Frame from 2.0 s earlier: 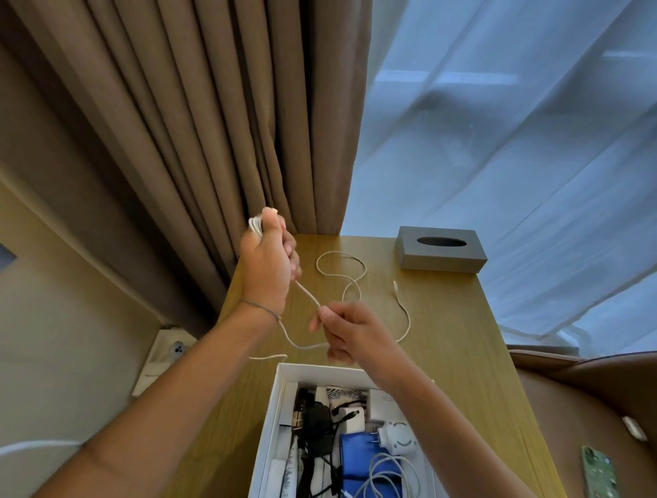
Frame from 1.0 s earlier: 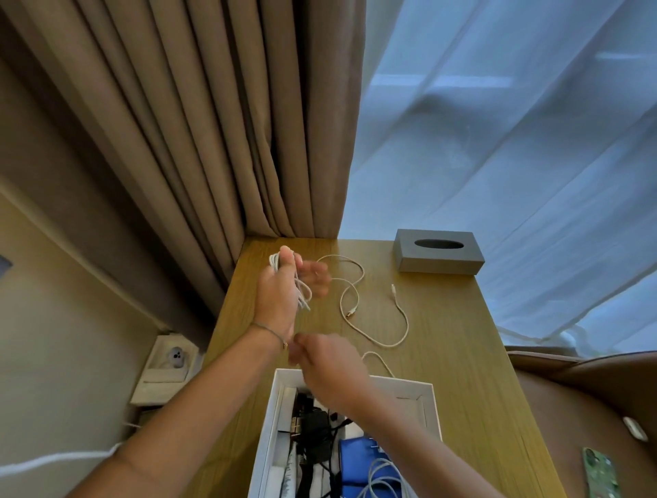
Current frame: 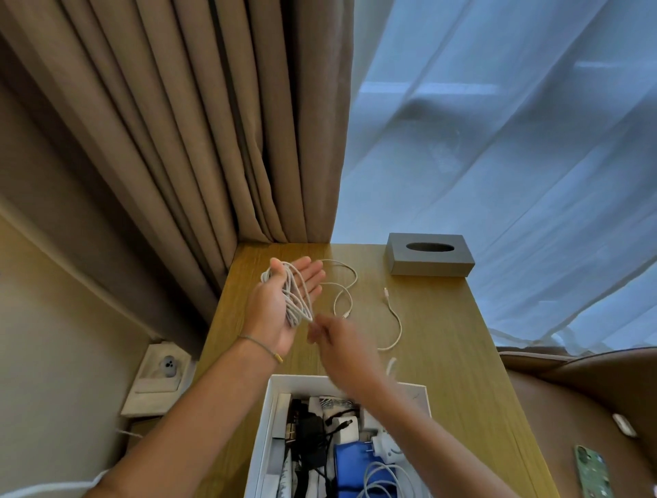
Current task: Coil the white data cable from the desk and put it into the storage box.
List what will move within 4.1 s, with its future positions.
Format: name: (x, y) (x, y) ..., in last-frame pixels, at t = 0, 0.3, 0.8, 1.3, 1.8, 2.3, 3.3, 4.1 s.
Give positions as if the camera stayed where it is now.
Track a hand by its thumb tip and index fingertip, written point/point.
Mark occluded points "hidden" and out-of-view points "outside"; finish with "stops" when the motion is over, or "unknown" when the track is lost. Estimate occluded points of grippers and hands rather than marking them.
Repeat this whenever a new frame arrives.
long white data cable: (293, 294) (279, 283) (321, 308) (281, 312) (323, 364) (296, 365) (311, 479) outside
left hand: (276, 263)/(310, 265) (288, 259)/(304, 289) (337, 301)/(343, 334) (273, 274)/(293, 293) (345, 361)/(331, 392) (286, 329)/(314, 343) (266, 389)/(275, 390) (276, 394)/(285, 397)
right hand: (313, 325)/(308, 342) (295, 351)/(293, 373) (339, 293)/(342, 308) (294, 371)/(284, 380) (325, 333)/(339, 344) (309, 363)/(301, 371) (321, 484)/(325, 493) outside

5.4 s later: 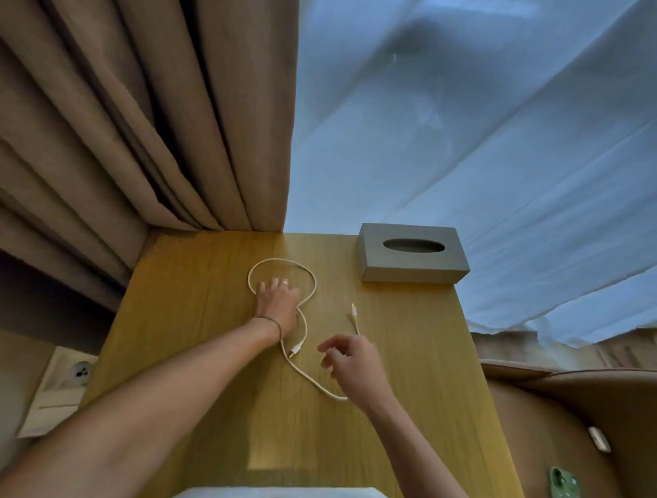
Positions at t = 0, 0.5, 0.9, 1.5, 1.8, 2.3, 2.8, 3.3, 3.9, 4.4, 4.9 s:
short white data cable: (301, 318) (304, 317) (298, 379) (196, 455) outside outside outside outside outside outside outside
left hand: (293, 305)/(293, 297) (309, 316)/(305, 329) (310, 373)/(314, 397) (179, 336)/(183, 404) (143, 353)/(169, 404) (179, 449)/(197, 430) outside (199, 486)/(261, 483) outside outside outside
right hand: (333, 348)/(317, 350) (331, 337)/(326, 308) (322, 372)/(308, 384) (228, 495)/(222, 448) outside outside/(230, 487) outside outside outside outside outside

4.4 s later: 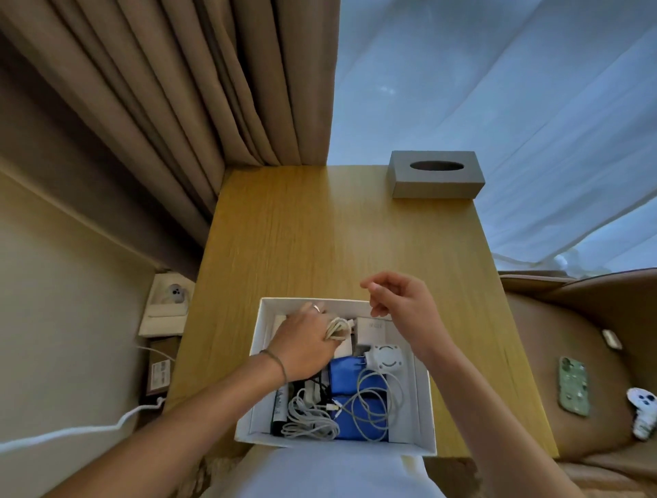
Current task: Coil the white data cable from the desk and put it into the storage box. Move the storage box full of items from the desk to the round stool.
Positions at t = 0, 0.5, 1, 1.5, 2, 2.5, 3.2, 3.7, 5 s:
long white data cable: (309, 419) (309, 419) (309, 419) (309, 419) (309, 419) (318, 425) (309, 482) outside hidden
short white data cable: (338, 329) (353, 370) (341, 379) (313, 364) (313, 364) (317, 355) (363, 416) outside hidden
white storage box of items: (339, 375) (339, 375) (339, 375) (339, 375) (323, 371) (327, 358) (399, 414) outside outside
left hand: (342, 330)/(330, 343) (359, 377)/(346, 335) (328, 399)/(357, 325) (267, 344)/(280, 314) (253, 363)/(252, 366) (259, 354)/(264, 341) (319, 362)/(331, 355) outside unknown
right hand: (371, 287)/(362, 287) (389, 330)/(379, 332) (394, 342)/(384, 338) (404, 343)/(420, 363) (419, 380)/(431, 385) (421, 374)/(420, 383) outside outside unknown

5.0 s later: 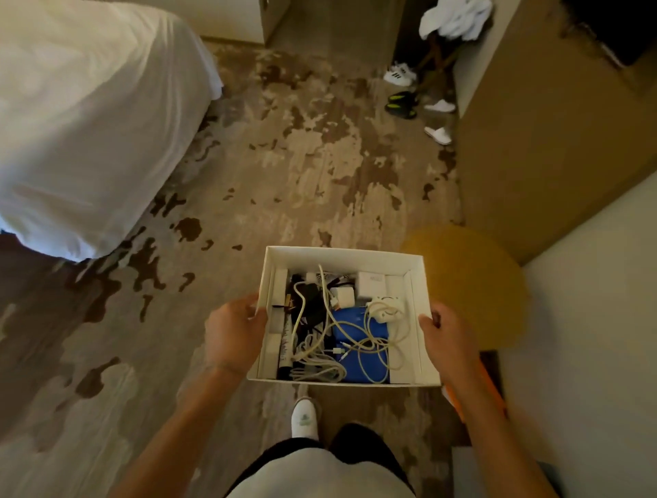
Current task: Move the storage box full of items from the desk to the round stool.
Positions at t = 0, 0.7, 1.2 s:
long white data cable: (317, 365) (461, 269) (467, 273)
short white data cable: (320, 309) (461, 243) (467, 253)
white storage box of items: (345, 316) (478, 252) (481, 261)
left hand: (263, 306)/(268, 298) (426, 232)/(435, 229) (438, 244)/(439, 237)
right hand: (421, 315)/(419, 320) (528, 267)/(530, 271) (523, 277)/(527, 281)

